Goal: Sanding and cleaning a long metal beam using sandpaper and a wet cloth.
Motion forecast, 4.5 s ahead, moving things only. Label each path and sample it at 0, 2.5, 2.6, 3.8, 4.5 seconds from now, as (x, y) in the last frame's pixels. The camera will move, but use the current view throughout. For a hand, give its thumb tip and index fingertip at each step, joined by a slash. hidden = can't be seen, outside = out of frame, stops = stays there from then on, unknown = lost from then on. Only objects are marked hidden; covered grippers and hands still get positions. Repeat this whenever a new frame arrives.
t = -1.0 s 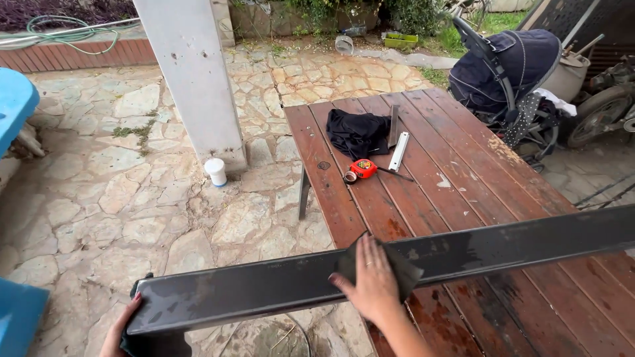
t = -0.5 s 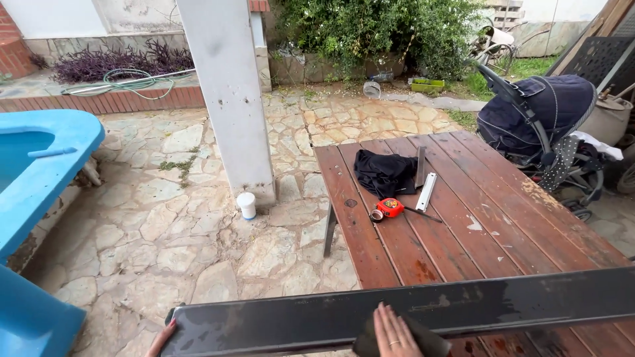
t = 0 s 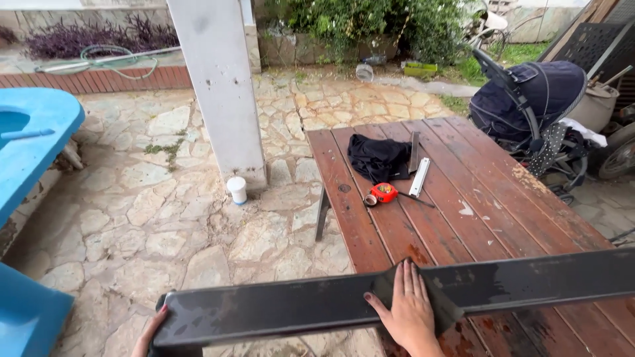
dark sandpaper sheet: (415, 301) (351, 301) (357, 323) (317, 309) (396, 283)
dark green cloth: (167, 332) (189, 292) (189, 292) (216, 283) (210, 285)
left hand: (168, 300)/(182, 304) outside/(213, 243) (246, 294)/(217, 193) (211, 293)/(208, 271) (213, 295)/(206, 272)
right hand: (362, 299)/(397, 263) (306, 317)/(334, 271) (308, 351)/(330, 295) (277, 317)/(317, 275) (349, 270)/(390, 252)

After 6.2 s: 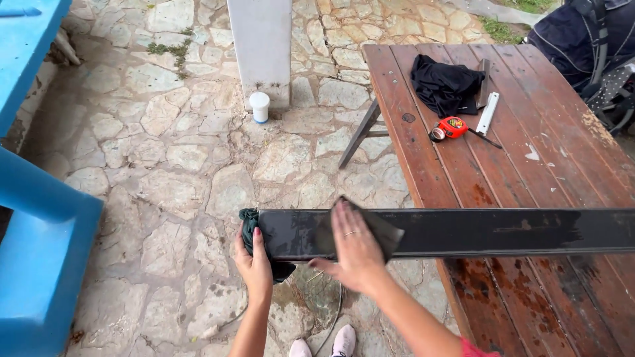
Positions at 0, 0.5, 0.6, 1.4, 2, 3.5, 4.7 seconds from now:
dark sandpaper sheet: (359, 234) (330, 251) (337, 230) (330, 231) (352, 237) (381, 248) (398, 258)
dark green cloth: (260, 243) (255, 249) (253, 260) (260, 251) (264, 254) (257, 260) (258, 247)
left hand: (256, 233)/(244, 222) (254, 242)/(244, 223) (253, 242)/(244, 222) (257, 238)/(247, 220) (252, 240)/(241, 225) (252, 247)/(239, 232) (252, 240)/(239, 225)
right hand: (313, 269)/(337, 212) (296, 301)/(298, 232) (296, 268)/(306, 208) (296, 290)/(300, 221) (324, 291)/(318, 227) (329, 287)/(346, 226) (351, 275)/(376, 224)

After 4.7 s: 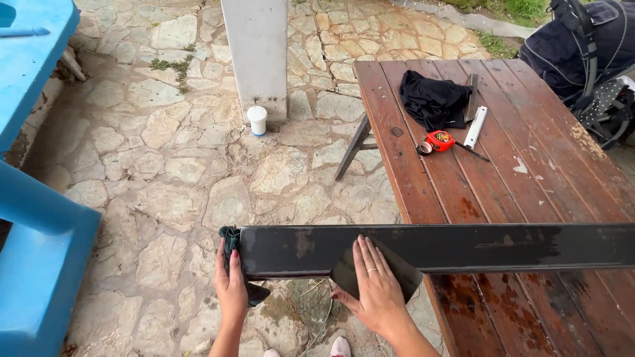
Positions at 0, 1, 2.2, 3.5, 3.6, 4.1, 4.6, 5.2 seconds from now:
dark sandpaper sheet: (377, 274) (396, 273) (399, 279) (377, 279) (381, 264) (354, 270) (369, 287) (362, 283)
right hand: (330, 291)/(356, 239) (345, 283)/(374, 231) (342, 298)/(378, 235) (328, 299)/(349, 238) (331, 284)/(357, 228) (317, 303)/(329, 246) (326, 318)/(340, 260) (323, 317)/(339, 259)

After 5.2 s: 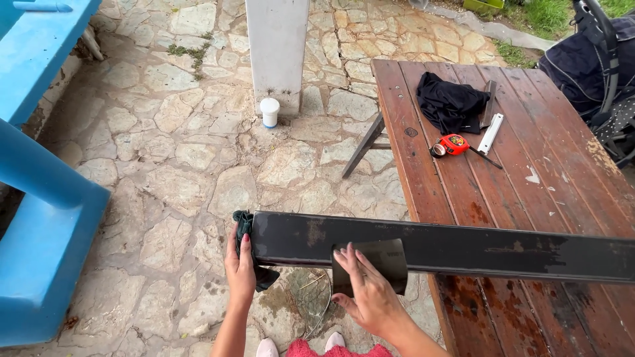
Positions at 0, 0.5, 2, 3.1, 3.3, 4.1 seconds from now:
dark sandpaper sheet: (370, 268) (396, 265) (404, 253) (419, 266) (440, 256) (451, 257)
right hand: (330, 296)/(349, 243) (352, 279)/(378, 234) (357, 267)/(382, 222) (366, 276)/(397, 230) (384, 258)/(421, 221) (394, 255)/(424, 219)

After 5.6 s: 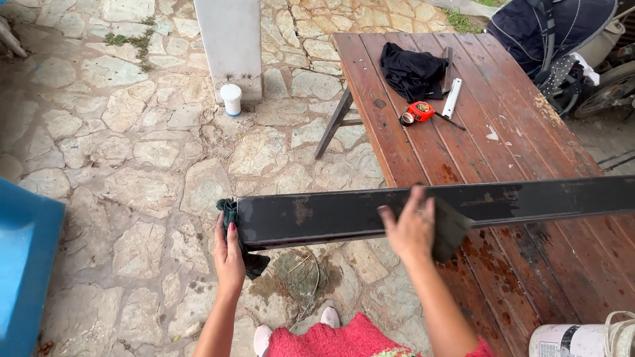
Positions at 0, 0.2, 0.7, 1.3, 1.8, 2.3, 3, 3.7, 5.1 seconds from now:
dark sandpaper sheet: (437, 223) (317, 240) (313, 233) (369, 223) (284, 232) (334, 224) (322, 236) (353, 226) (382, 222)
dark green cloth: (238, 238) (239, 236) (233, 233) (178, 298) (179, 294) (163, 302) (172, 305) (225, 214) hidden
left hand: (230, 229)/(223, 213) (231, 229)/(223, 213) (226, 232)/(220, 213) (159, 298)/(150, 290) (159, 299)/(150, 288) (140, 319)/(124, 308) (146, 325)/(129, 313) (282, 280)/(256, 245) (428, 255)/(384, 205)
right hand: (372, 214)/(412, 188) (270, 289)/(297, 223) (263, 270)/(293, 214) (303, 224)/(341, 189) (228, 268)/(262, 210) (268, 232)/(301, 190) (272, 256)/(292, 207) (378, 215)/(355, 204) unknown

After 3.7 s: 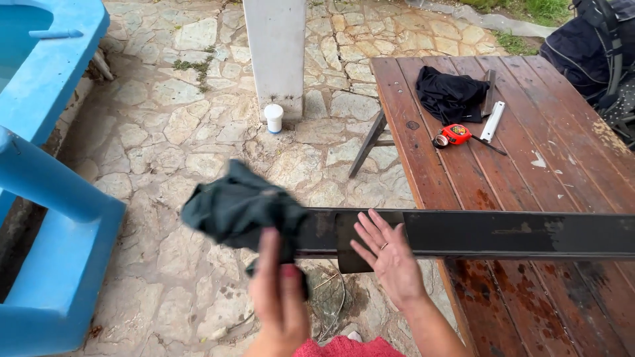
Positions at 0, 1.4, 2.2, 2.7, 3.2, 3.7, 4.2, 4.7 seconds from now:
dark sandpaper sheet: (369, 239) (401, 238) (294, 230) (394, 222) (437, 230) (328, 238) (474, 218) (429, 217)
dark green cloth: (245, 213) hidden hidden (571, 227) (579, 229) stops
left hand: (290, 278)/(270, 244) (448, 277)/(404, 222) (356, 227)/(302, 203) (452, 252)/(400, 205) (491, 269)/(441, 212) (369, 285)/(346, 225) (485, 266)/(496, 220) (440, 274)/(455, 224)

